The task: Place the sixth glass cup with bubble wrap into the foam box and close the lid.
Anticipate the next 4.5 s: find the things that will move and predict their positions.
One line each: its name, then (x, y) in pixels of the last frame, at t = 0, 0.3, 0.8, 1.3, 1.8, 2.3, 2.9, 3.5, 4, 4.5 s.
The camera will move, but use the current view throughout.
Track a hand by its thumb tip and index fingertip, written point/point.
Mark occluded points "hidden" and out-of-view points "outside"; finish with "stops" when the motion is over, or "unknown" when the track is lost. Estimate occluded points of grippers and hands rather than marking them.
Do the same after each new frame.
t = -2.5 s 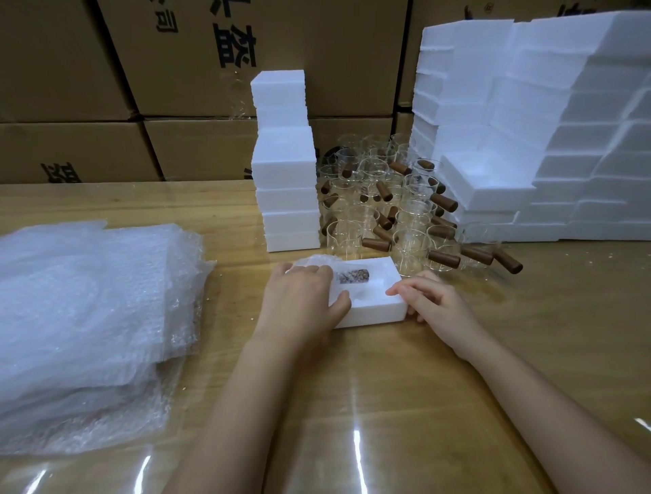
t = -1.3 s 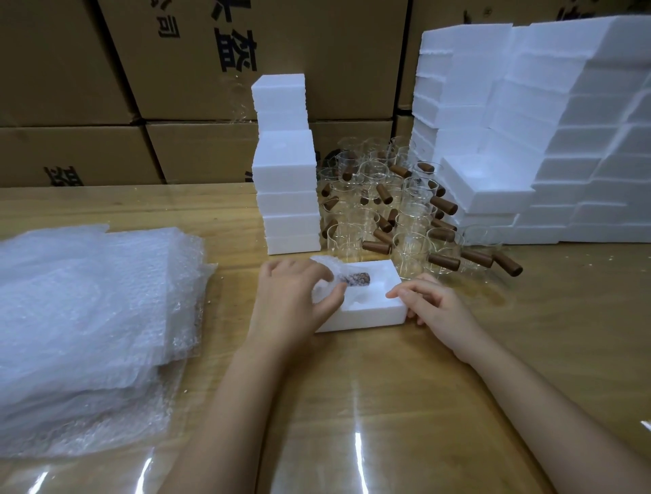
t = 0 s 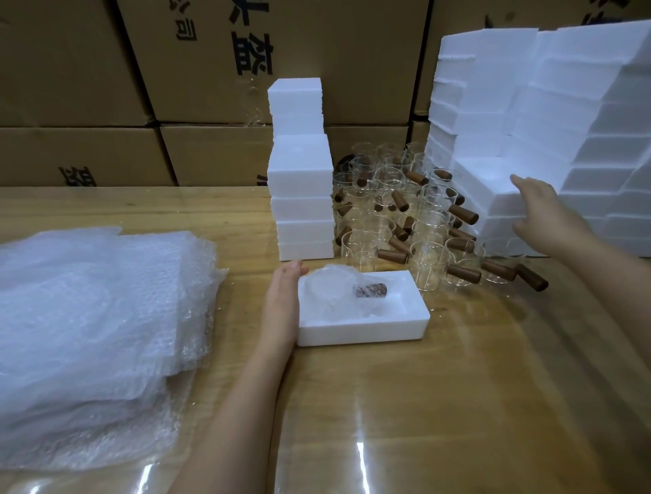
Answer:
white foam tray: (362, 311) (363, 309) (372, 327) (372, 327) (372, 327) (372, 327) (372, 327) (372, 327) (372, 327) (373, 336)
white foam lid: (496, 186) (498, 186) (481, 122) (380, 238) (362, 244) (367, 269) (363, 279) stops
left hand: (296, 262)/(311, 265) (298, 261)/(312, 264) (279, 252)/(299, 248) (263, 235)/(289, 232) (286, 242)/(291, 239) (297, 257)/(299, 265) (299, 271)/(297, 273) (295, 270)/(296, 273) (296, 272)/(295, 277) (298, 268)/(301, 277)
right hand: (523, 223)/(515, 178) (518, 216)/(516, 176) (489, 190)/(518, 166) (454, 223)/(436, 229) (427, 233)/(424, 224) (422, 263)/(412, 234) (419, 279)/(401, 257) (414, 271)/(399, 257) (414, 274)/(398, 259) (415, 272)/(406, 253)

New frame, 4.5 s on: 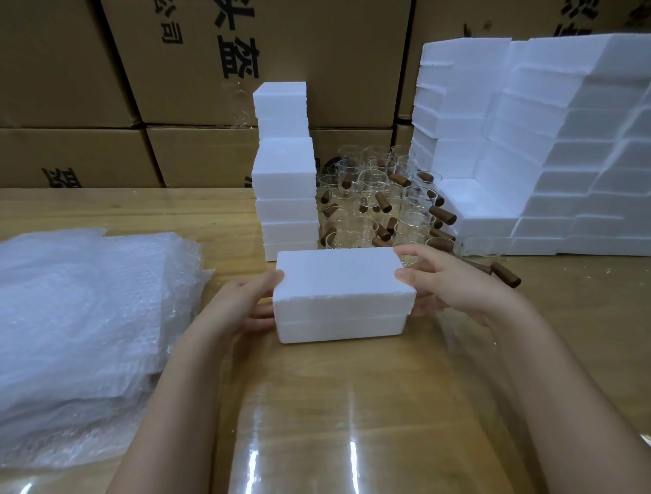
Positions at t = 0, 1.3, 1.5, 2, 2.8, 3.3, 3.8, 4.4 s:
white foam tray: (342, 328) (346, 307) (348, 309) (295, 226) (268, 148) (278, 142) (283, 133) (305, 135)
white foam lid: (343, 279) (344, 256) (347, 258) (277, 187) (270, 119) (276, 110) (281, 102) (286, 99)
left hand: (281, 267)/(285, 276) (276, 253)/(296, 248) (279, 248)/(298, 248) (209, 204)/(230, 202) (288, 171)/(221, 163) (295, 158)/(255, 158) (297, 149)/(242, 138) (302, 123)/(294, 104)
right hand: (394, 270)/(386, 253) (397, 229)/(380, 239) (396, 230)/(384, 240) (341, 274)/(332, 274) (325, 308)/(317, 313) stops

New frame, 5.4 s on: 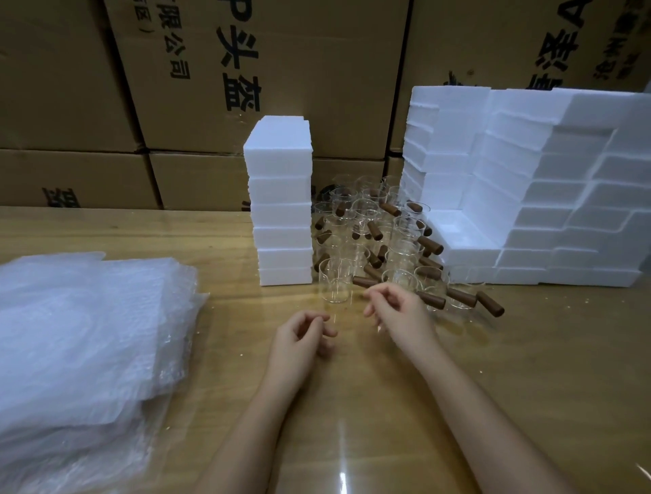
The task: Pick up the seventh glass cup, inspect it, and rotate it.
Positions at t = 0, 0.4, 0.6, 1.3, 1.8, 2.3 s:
glass cup with wooden handle: (400, 283) (398, 293) (401, 293) (347, 292) (337, 322) (337, 317)
left hand: (318, 322)/(329, 320) (317, 321)/(329, 321) (314, 318)/(326, 319) (323, 305)/(320, 293) (343, 313)/(331, 302) (350, 324)/(325, 279)
right hand: (370, 293)/(361, 297) (425, 300)/(437, 292) (425, 296)/(433, 300) (375, 292)/(374, 309) (361, 303)/(363, 315) (366, 294)/(366, 309)

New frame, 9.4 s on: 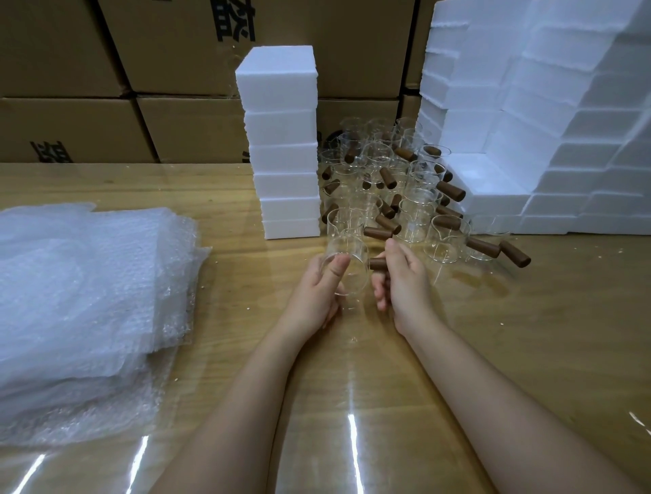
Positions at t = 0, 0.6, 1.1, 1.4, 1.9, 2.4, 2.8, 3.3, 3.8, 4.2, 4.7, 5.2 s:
glass cup with wooden handle: (347, 265) (344, 256) (335, 260) (337, 260) (343, 259) (335, 254) (338, 254) (348, 249) (326, 254) (346, 256) (340, 272) (342, 280)
left hand: (345, 256)/(344, 257) (340, 246)/(350, 250) (367, 280)/(333, 238) (365, 282)/(330, 238) (370, 279)/(341, 232) (367, 272)/(331, 224) (344, 259)/(338, 236) (329, 261)/(330, 254) (353, 254)/(335, 251) (338, 257)/(337, 246) (353, 292)/(332, 247) (358, 299)/(327, 249)
right hand: (386, 239)/(377, 258) (370, 244)/(369, 254) (361, 254)/(365, 254) (366, 250)/(368, 245) (405, 232)/(385, 250) (365, 260)/(362, 246) (371, 241)/(355, 237) (348, 255)/(356, 244) (345, 264)/(352, 243) (394, 236)/(393, 223) (380, 254)/(377, 260) (378, 261)/(373, 273)

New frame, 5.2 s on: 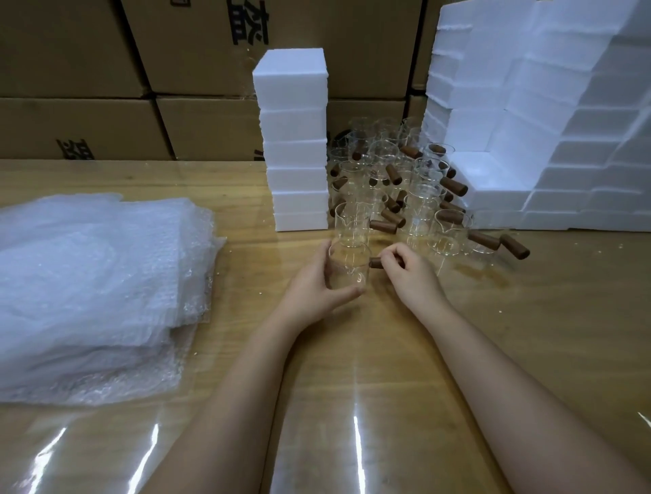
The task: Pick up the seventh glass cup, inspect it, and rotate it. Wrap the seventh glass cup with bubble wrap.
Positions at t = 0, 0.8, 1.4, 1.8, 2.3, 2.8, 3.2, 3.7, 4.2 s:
clear bubble wrap bag: (94, 268) (61, 273) (49, 260) (299, 242) (342, 235) (353, 267) (343, 228) (404, 210) (357, 226)
left hand: (364, 286)/(335, 240) (158, 236)/(160, 240) (135, 217)/(143, 225) (295, 223)/(288, 229) (276, 185)/(300, 202) (276, 204)/(295, 205) (252, 176)/(274, 183) (278, 184)/(292, 198) (293, 214)/(285, 196)
right hand: (383, 251)/(378, 263) (380, 250)/(373, 259) (381, 250)/(373, 259) (363, 208)/(382, 144) (408, 198)/(412, 190) (402, 193)/(409, 180) (406, 224)/(387, 223) (441, 158)/(433, 158) (423, 197)/(407, 208)

